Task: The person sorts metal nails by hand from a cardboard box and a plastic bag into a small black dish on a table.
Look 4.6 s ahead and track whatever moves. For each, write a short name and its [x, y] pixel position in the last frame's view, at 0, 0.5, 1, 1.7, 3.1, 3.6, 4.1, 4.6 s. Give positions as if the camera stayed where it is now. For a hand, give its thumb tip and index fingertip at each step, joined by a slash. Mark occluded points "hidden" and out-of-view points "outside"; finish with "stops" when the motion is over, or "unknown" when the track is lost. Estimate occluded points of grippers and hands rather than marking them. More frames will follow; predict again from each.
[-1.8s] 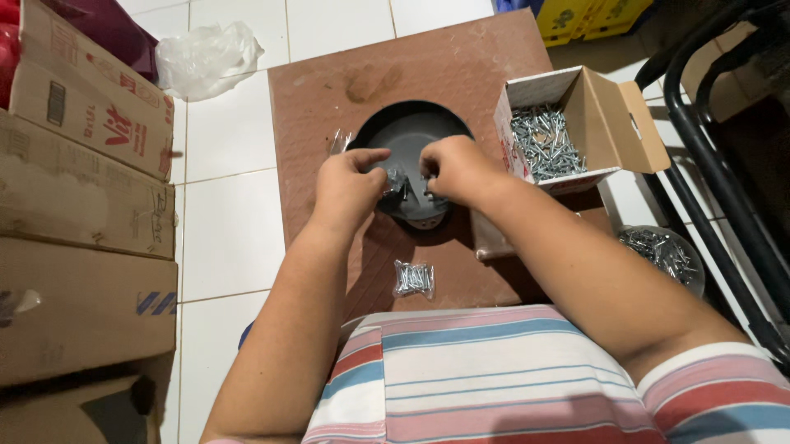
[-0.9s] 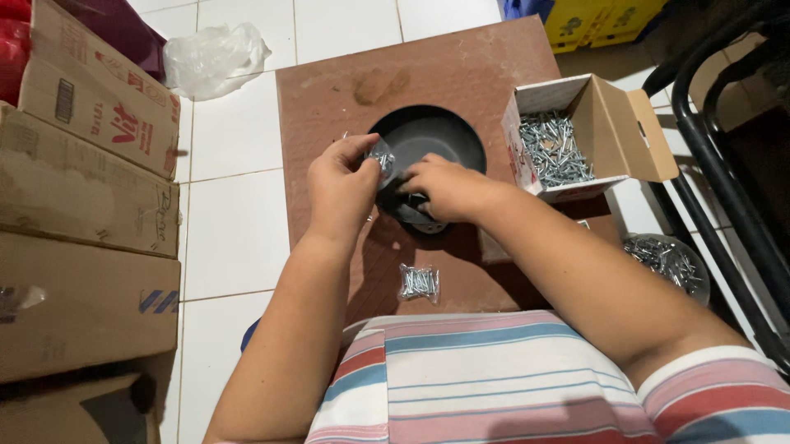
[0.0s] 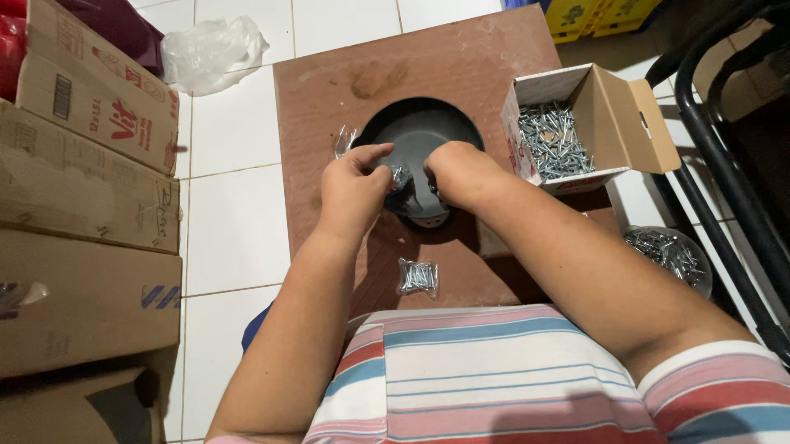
small clear plastic bag of nails: [400, 180] [405, 181] [412, 181] [409, 183] [401, 180] [407, 183] [404, 186] [410, 166]
left hand: [380, 176]/[390, 147] [388, 175]/[398, 148] [396, 173]/[406, 151] [387, 179]/[399, 152] [380, 178]/[390, 150] [389, 180]/[400, 153] [392, 177]/[406, 150] [436, 184]/[421, 152]
right hand: [437, 193]/[439, 180] [423, 164]/[414, 153] [403, 159]/[391, 147] [455, 184]/[446, 182] [427, 174]/[426, 169] [410, 148]/[400, 133] [416, 179]/[405, 168] [427, 157]/[425, 158]

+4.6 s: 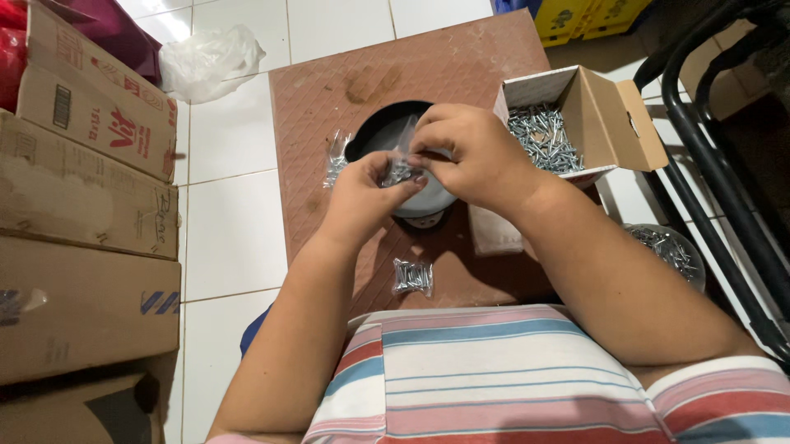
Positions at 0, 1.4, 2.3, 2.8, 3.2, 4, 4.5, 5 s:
small clear plastic bag of nails: [400, 168] [353, 202] [346, 206] stops
handful of metal nails: hidden hidden hidden hidden hidden [544, 136] [502, 104] [404, 174]
left hand: [425, 184]/[411, 154] [345, 196]/[352, 204] [258, 328]/[267, 314] [291, 349]/[301, 344] stops
right hand: [415, 158]/[413, 159] [461, 146]/[465, 128] [543, 166]/[512, 137] [529, 173]/[529, 149] [527, 178]/[524, 165] [546, 144]/[542, 138] [504, 118]/[502, 108] [416, 177]/[401, 173]

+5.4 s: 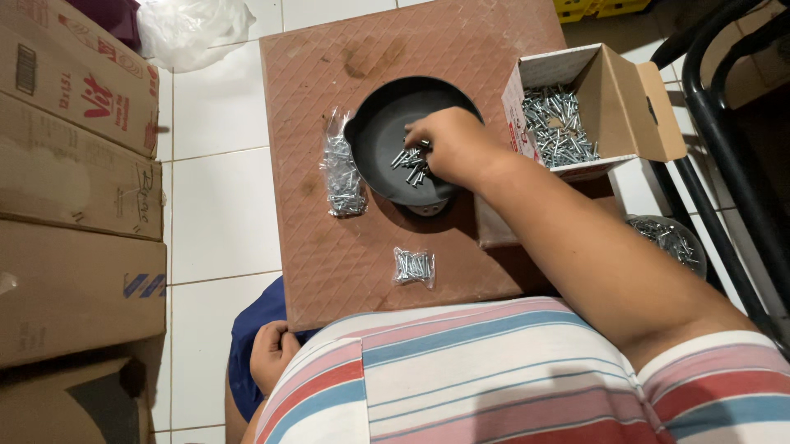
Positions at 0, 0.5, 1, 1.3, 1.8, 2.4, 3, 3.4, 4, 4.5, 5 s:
right hand: [435, 155]/[406, 146] [547, 143]/[536, 112] [555, 147]/[532, 141] [538, 151]/[526, 141] [550, 129]/[546, 119] [422, 155]/[412, 150] [443, 143]/[430, 134] [466, 133]/[458, 124] [535, 97]/[525, 85] [543, 172]/[534, 160] [510, 210]/[504, 199]

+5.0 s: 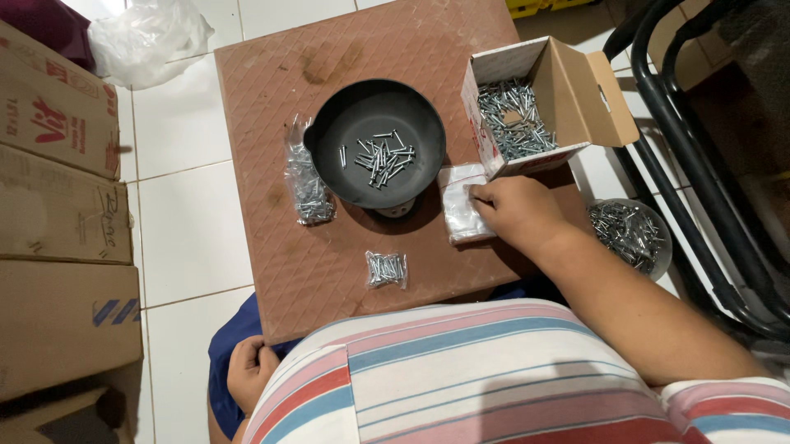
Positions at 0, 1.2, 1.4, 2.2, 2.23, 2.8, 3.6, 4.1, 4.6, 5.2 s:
small clear plastic bag: [464, 203] [468, 208] [472, 208] [462, 232] [462, 232] [460, 248] [455, 250] [453, 243] [444, 242] [416, 225]
left hand: [263, 352]/[274, 348] [257, 356]/[271, 346] [232, 364]/[240, 348] [454, 224]/[443, 213] [453, 226]/[442, 216] [447, 237]/[445, 232] [442, 246]/[435, 234] [441, 256]/[434, 240] [449, 258]/[446, 206] [412, 217]/[410, 207]
right hand: [476, 204]/[470, 193] [483, 197]/[484, 191] [493, 184]/[496, 181] [463, 234]/[457, 176] [458, 239]/[457, 174] [456, 224]/[452, 213] [464, 256]/[462, 244] [474, 227]/[459, 226] [480, 248]/[457, 240] [432, 244]/[424, 237]

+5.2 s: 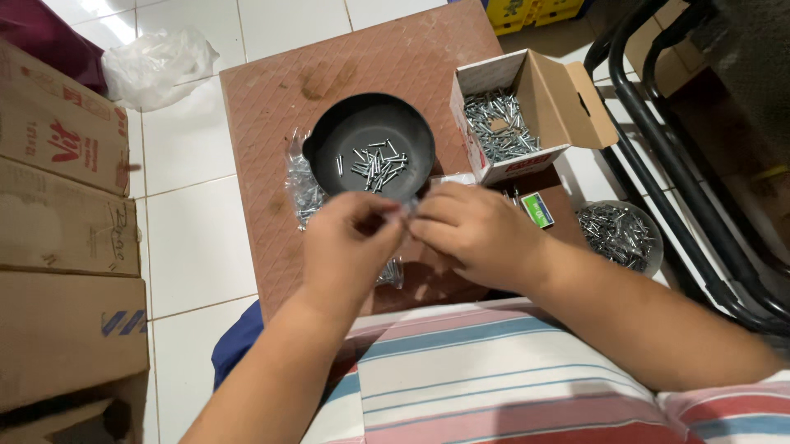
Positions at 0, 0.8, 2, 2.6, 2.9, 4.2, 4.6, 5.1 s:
small clear plastic bag: [405, 222] [348, 167] [371, 165] [371, 162] [365, 163] [348, 181] [355, 181] [364, 173]
left hand: [401, 215]/[399, 206] [336, 165]/[342, 154] [356, 159]/[366, 146] [360, 157]/[363, 139] [349, 156]/[355, 136] [330, 182]/[336, 160] [339, 178]/[345, 157] [346, 168]/[352, 151]
right hand: [419, 239]/[412, 232] [383, 190]/[370, 171] [381, 157]/[367, 148] [371, 145]/[359, 136] [362, 136]/[352, 127] [390, 178]/[384, 177] [386, 158]/[377, 155] [360, 144]/[343, 140]

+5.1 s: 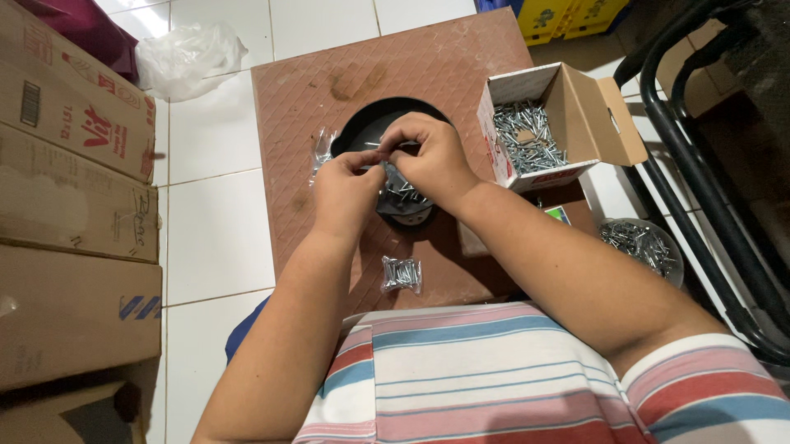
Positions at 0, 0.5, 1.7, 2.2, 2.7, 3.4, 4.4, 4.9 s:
small clear plastic bag: [393, 178] [391, 178] [380, 183] [392, 184] [395, 184] [363, 167] [371, 177] [386, 187]
left hand: [376, 172]/[382, 156] [377, 174]/[382, 155] [363, 180]/[369, 161] [379, 175]/[385, 156] [378, 177]/[382, 157] [346, 173]/[351, 148] [354, 179]/[359, 157] [370, 176]/[372, 155]
right hand: [393, 150]/[378, 145] [401, 152]/[383, 147] [415, 188]/[411, 184] [396, 169]/[387, 156] [401, 166]/[384, 158] [398, 196]/[402, 169] [404, 178]/[400, 171] [375, 162]/[367, 154]

